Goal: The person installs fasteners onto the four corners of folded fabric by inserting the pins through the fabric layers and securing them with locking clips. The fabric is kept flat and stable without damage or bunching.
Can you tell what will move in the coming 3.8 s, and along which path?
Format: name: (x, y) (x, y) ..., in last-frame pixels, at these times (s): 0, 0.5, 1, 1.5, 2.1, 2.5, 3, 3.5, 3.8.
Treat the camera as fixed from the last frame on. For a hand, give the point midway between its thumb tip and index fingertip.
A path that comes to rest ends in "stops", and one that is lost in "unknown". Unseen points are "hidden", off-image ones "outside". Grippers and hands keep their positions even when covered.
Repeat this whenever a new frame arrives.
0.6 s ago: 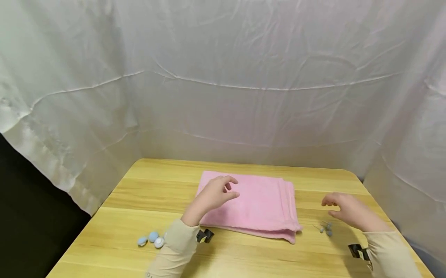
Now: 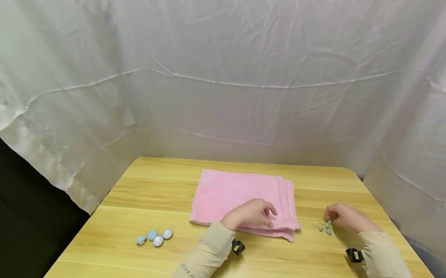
small blue-headed pin: (328, 224) (328, 223) (325, 223) (316, 211) (274, 201) (267, 196) stops
left hand: (275, 221) (279, 231) (280, 220) (274, 203) (264, 188) (262, 187) (263, 187) (266, 188) (268, 190)
right hand: (333, 221) (329, 224) (326, 224) (314, 211) (276, 201) (268, 196) (268, 187) (268, 194) (270, 195)

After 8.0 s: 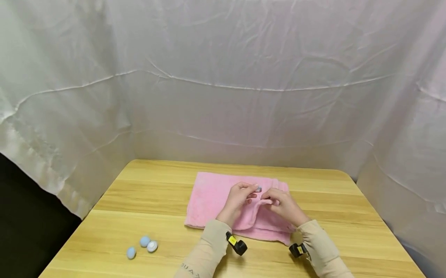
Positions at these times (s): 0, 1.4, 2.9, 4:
right hand: (263, 203) (264, 201) (265, 199) (279, 193)

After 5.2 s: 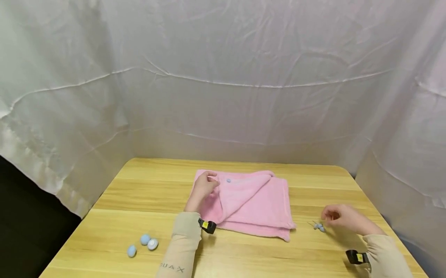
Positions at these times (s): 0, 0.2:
left hand: (219, 179) (231, 181)

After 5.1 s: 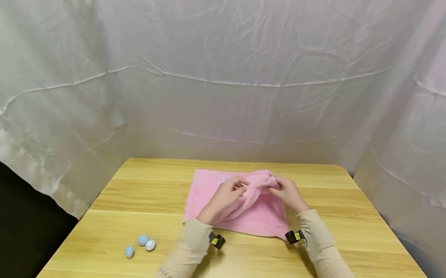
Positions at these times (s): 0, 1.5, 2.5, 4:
round blue and white locking clip: (151, 245) (152, 240) (168, 199) (246, 175)
left hand: (248, 187) (154, 240) (172, 200) (246, 174)

